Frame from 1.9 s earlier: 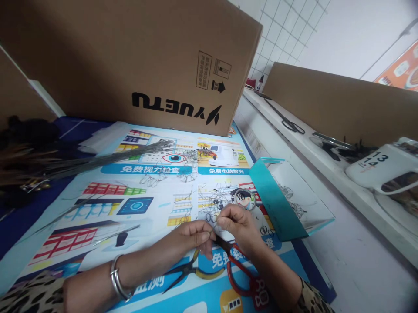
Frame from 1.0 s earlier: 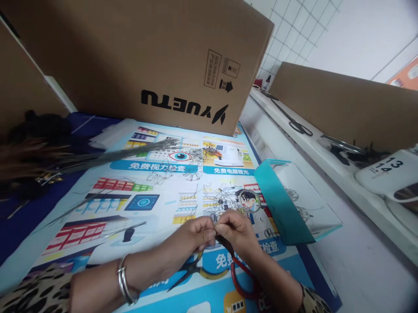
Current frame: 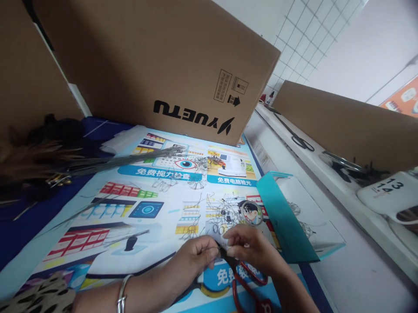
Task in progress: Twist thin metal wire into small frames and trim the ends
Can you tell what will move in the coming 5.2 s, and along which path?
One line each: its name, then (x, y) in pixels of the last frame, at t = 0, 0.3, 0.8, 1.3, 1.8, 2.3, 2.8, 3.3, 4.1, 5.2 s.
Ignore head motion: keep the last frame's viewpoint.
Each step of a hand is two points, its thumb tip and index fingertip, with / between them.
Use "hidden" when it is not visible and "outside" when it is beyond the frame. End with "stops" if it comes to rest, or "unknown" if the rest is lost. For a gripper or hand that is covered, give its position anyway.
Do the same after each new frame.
small twisted wire frame: (220, 246) (219, 250) (220, 253) (220, 254) (220, 253) (220, 254) (219, 249) (209, 227) (210, 232) (211, 230)
small wire ring: hidden hidden hidden hidden hidden hidden (225, 229) (214, 229) hidden hidden
left hand: (224, 247)/(212, 263) (220, 251)/(212, 265) (220, 254)/(212, 268) (221, 257)/(213, 268) (221, 256)/(212, 268) (219, 256)/(212, 267) (221, 248)/(212, 263) (207, 223)/(208, 233) (208, 222)/(207, 235) (211, 226)/(208, 240)
right hand: (230, 251)/(226, 241) (225, 211)/(224, 212) (225, 213)/(226, 213) (224, 221)/(228, 224) (216, 216)/(215, 220) (230, 219)/(227, 220) (229, 228)/(229, 232) (222, 227)/(220, 231) (209, 246)/(209, 250) (216, 232)/(213, 238)

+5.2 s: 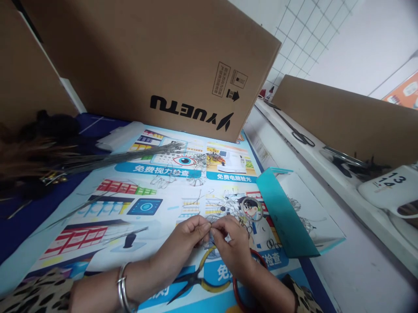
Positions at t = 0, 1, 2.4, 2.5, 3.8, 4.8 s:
small twisted wire frame: (211, 226) (215, 227) (202, 221) (203, 223) (215, 226) (217, 229)
left hand: (210, 222)/(208, 236) (214, 226)/(215, 239) (204, 215)/(204, 227) (204, 215)/(204, 228) (214, 224)/(212, 243) (218, 232)/(217, 244)
right hand: (216, 228)/(213, 235) (223, 227)/(219, 228) (203, 248)/(198, 243) (201, 251)/(195, 239) (222, 221)/(219, 227) (221, 223)/(221, 228)

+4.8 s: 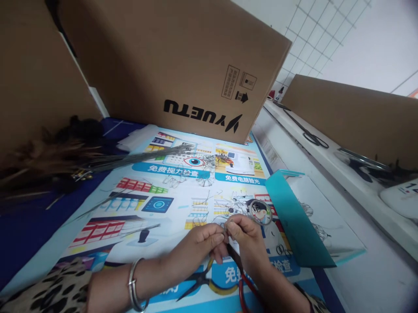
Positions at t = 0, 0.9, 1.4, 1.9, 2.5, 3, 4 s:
small twisted wire frame: (225, 230) (226, 233) (222, 231) (221, 231) (219, 216) (209, 226) (208, 222)
small wire ring: hidden (226, 230) hidden hidden (235, 211) (223, 226) (223, 226)
left hand: (226, 233)/(225, 245) (225, 240)/(228, 256) (224, 234)/(225, 247) (221, 232)/(216, 250) (212, 210)/(215, 217) (206, 225)/(208, 236) (204, 220)/(205, 230)
right hand: (229, 224)/(229, 229) (234, 226)/(233, 232) (227, 228)/(229, 240) (226, 231)/(226, 240) (244, 211)/(239, 209) (234, 227)/(230, 224) (242, 212)/(242, 216)

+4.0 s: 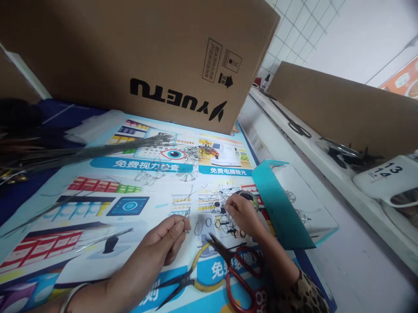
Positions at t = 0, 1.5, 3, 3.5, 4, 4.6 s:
small twisted wire frame: (190, 221) (191, 220) (194, 224) (193, 223) (194, 220) (198, 227)
left hand: (185, 220)/(187, 230) (190, 223)/(190, 234) (192, 226)/(196, 240) (190, 225)/(195, 240) (189, 223)/(196, 227) (194, 232)/(202, 240)
right hand: (228, 206)/(229, 210) (231, 207)/(229, 206) (219, 196)/(217, 196) (222, 192)/(222, 198) (213, 221)/(211, 227) (203, 224)/(201, 231)

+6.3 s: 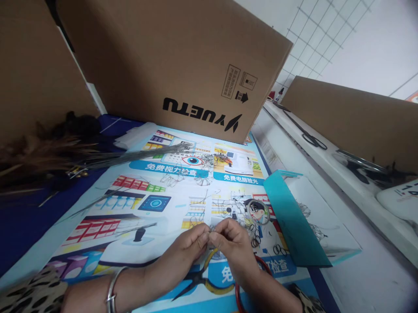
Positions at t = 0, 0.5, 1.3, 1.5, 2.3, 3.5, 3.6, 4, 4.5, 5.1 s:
small twisted wire frame: (210, 230) (212, 233) (220, 237) (220, 238) (216, 236) (217, 231) (215, 229) (214, 229) stops
straight thin wire lengths: (134, 230) (134, 230) (134, 230) (134, 230) (134, 230) hidden hidden (126, 227) (132, 232) (130, 239)
left hand: (212, 230)/(204, 247) (212, 233)/(204, 253) (217, 241)/(214, 258) (216, 244)/(212, 261) (212, 240)/(212, 256) (180, 222)/(187, 232) (169, 214)/(176, 221) (107, 239)/(137, 221) (85, 268)/(134, 234) (86, 260)/(133, 231)
right hand: (212, 235)/(216, 238) (214, 239)/(215, 235) (226, 228)/(226, 231) (225, 228)/(225, 230) (216, 233)/(219, 234) (218, 225)/(220, 227) (217, 224)/(219, 226) (213, 226)/(215, 229) stops

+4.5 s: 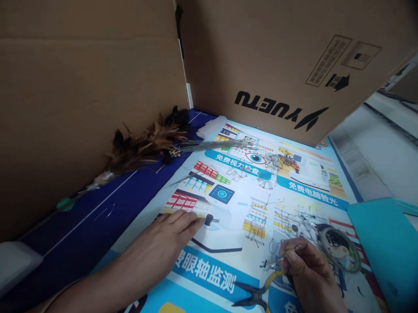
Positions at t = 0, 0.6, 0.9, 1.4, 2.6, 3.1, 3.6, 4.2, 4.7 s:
straight thin wire lengths: (204, 218) (203, 225) (205, 226) (205, 225) (205, 228) stops
left hand: (176, 237)/(207, 222) (177, 231)/(207, 219) (177, 230)/(206, 219) (176, 227)/(204, 220) (179, 238)/(203, 233) (177, 239)/(209, 230) (179, 238)/(209, 229) (182, 240)/(208, 233) (181, 237)/(208, 227)

